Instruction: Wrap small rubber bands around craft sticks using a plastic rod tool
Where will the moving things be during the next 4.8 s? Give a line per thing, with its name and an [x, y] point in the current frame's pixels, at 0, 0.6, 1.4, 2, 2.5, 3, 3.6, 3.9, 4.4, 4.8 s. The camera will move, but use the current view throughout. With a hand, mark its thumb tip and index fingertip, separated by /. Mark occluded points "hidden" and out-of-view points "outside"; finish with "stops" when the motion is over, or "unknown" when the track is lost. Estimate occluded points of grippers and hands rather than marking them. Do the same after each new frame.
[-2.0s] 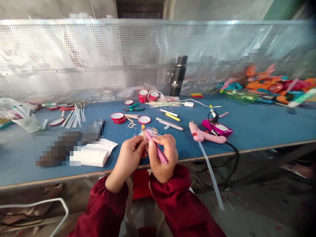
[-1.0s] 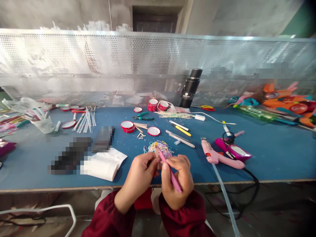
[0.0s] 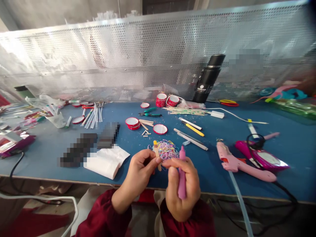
pink marker pen: [182, 174] [184, 178] [177, 178] [177, 177] [175, 178] stops
yellow-tipped wooden craft stick: [157, 153] [160, 156] stops
left hand: [163, 156]/[158, 165] [164, 160]/[160, 172] [164, 162]/[163, 171] [164, 162]/[161, 172] stops
right hand: [171, 167]/[171, 160] [176, 170]/[180, 166] [174, 171]/[171, 168] [175, 172]/[171, 168] [174, 172]/[169, 169] stops

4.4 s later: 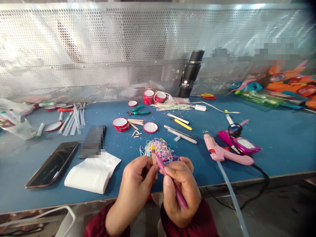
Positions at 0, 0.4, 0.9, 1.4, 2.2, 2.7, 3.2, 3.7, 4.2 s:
pink marker pen: [171, 181] [171, 181] [171, 181] [171, 181] [170, 179] [170, 178] [167, 179] [167, 178] [164, 178]
yellow-tipped wooden craft stick: [154, 159] [154, 160] [154, 160] [154, 159] [153, 156] stops
left hand: [156, 164]/[155, 174] [156, 164]/[154, 175] [156, 163]/[154, 175] [156, 164]/[154, 176] [157, 161]/[153, 173] [158, 162]/[154, 168] [157, 162]/[154, 166] [156, 161]/[153, 168] [157, 162]/[152, 169]

